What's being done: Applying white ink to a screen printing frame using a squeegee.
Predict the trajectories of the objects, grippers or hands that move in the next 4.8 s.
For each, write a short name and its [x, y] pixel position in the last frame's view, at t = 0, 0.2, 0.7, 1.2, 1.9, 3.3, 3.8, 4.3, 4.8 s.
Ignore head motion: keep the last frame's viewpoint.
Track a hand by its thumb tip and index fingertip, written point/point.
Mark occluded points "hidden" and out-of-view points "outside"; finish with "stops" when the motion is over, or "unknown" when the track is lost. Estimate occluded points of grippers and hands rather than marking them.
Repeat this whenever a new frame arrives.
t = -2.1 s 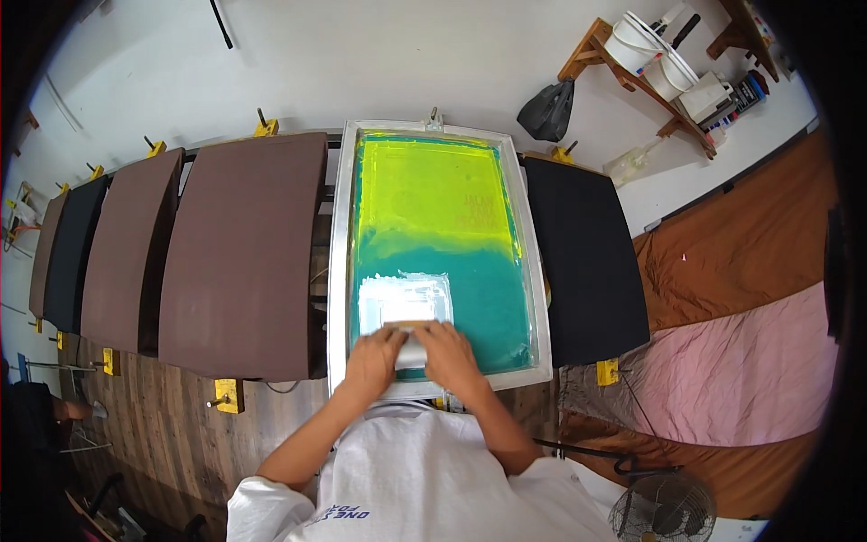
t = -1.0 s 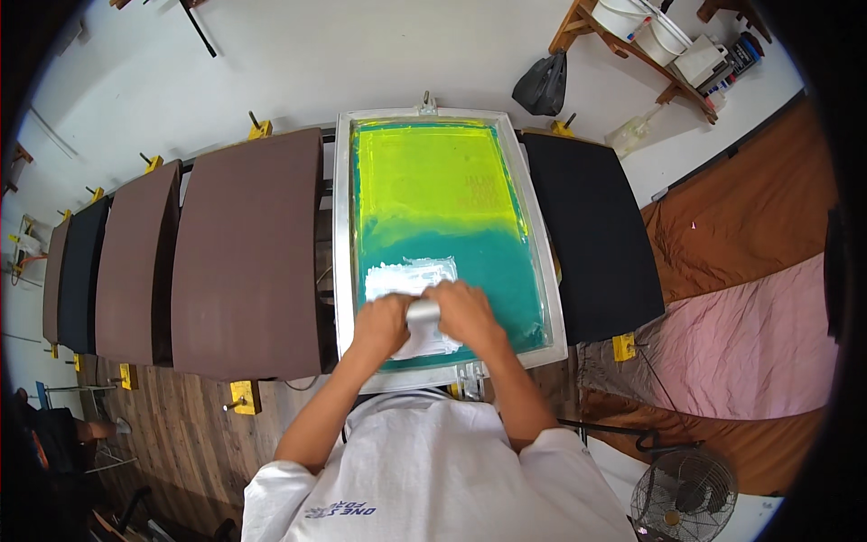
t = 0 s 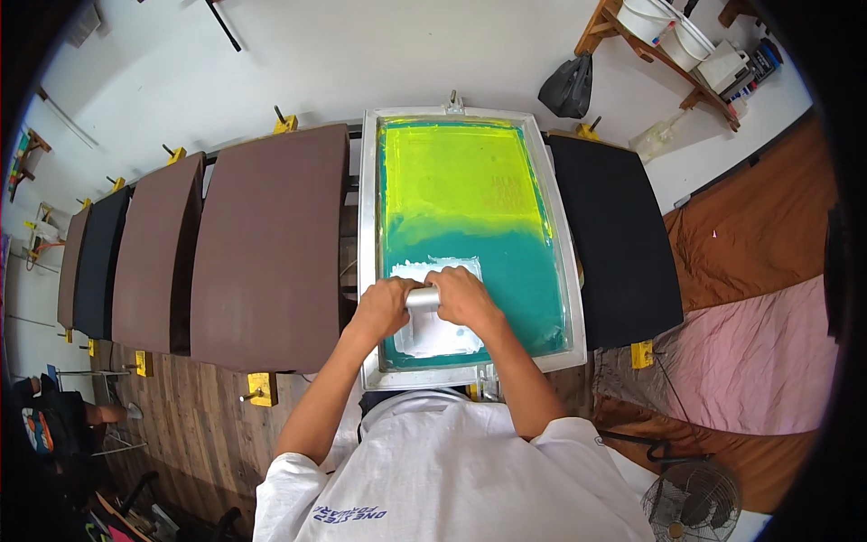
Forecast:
squeegee with metal handle: [421, 295] [425, 337] [448, 300] [455, 340] [450, 320] [450, 311] [456, 362] [448, 332] [447, 293]
left hand: [397, 311]/[417, 287] [401, 349]/[422, 323] [423, 310]/[443, 291] [429, 352]/[446, 327] [422, 320]/[440, 311] [423, 318]/[440, 304] [432, 366]/[444, 349] [423, 347]/[437, 325] [424, 302]/[438, 286]
right hand: [446, 301]/[431, 287] [448, 336]/[436, 325] [471, 302]/[455, 288] [477, 348]/[458, 325] [466, 331]/[457, 310] [475, 317]/[455, 301] [479, 368]/[458, 344] [470, 345]/[453, 322] [472, 299]/[455, 283]

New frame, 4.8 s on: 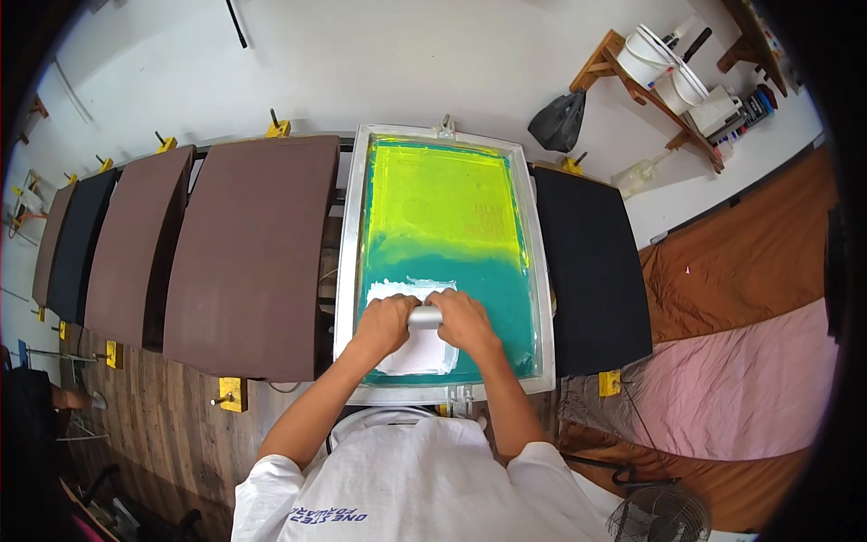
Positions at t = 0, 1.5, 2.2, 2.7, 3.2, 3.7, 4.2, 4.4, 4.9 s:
squeegee with metal handle: [424, 316] [417, 325] [411, 316] [413, 344] [417, 349] [420, 378] [418, 333] [420, 355] [423, 378]
left hand: [401, 322]/[415, 308] [392, 333]/[410, 314] [390, 326]/[406, 308] [388, 353]/[409, 332] [394, 360]/[406, 346] [399, 387]/[413, 370] [394, 340]/[410, 324] [396, 362]/[411, 345] [403, 386]/[413, 370]
right hand: [447, 323]/[432, 306] [440, 331]/[425, 314] [435, 324]/[423, 309] [433, 354]/[423, 334] [438, 358]/[427, 346] [441, 387]/[427, 366] [435, 338]/[425, 322] [437, 362]/[427, 343] [440, 394]/[432, 361]

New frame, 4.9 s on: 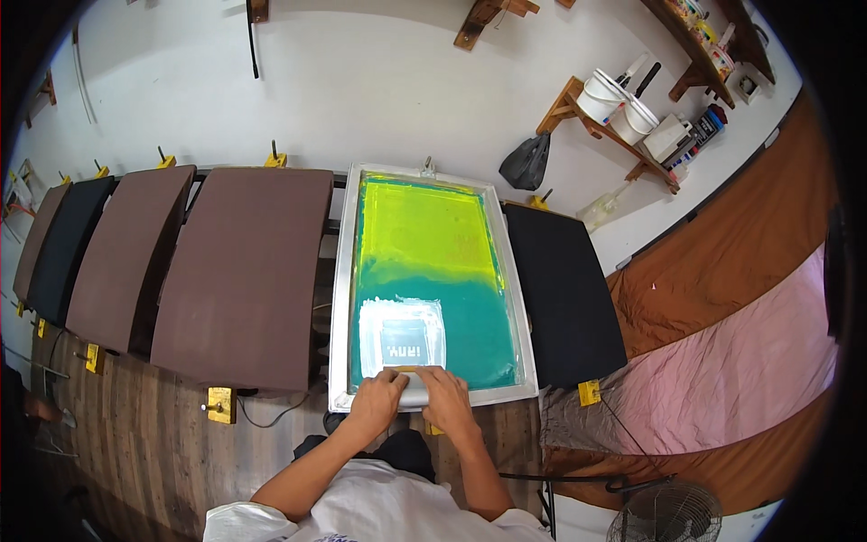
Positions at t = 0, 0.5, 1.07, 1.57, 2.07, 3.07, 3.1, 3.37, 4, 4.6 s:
right hand: [429, 403]/[420, 370] [457, 426]/[452, 426] [460, 418]/[448, 425] [459, 416]/[456, 428] stops

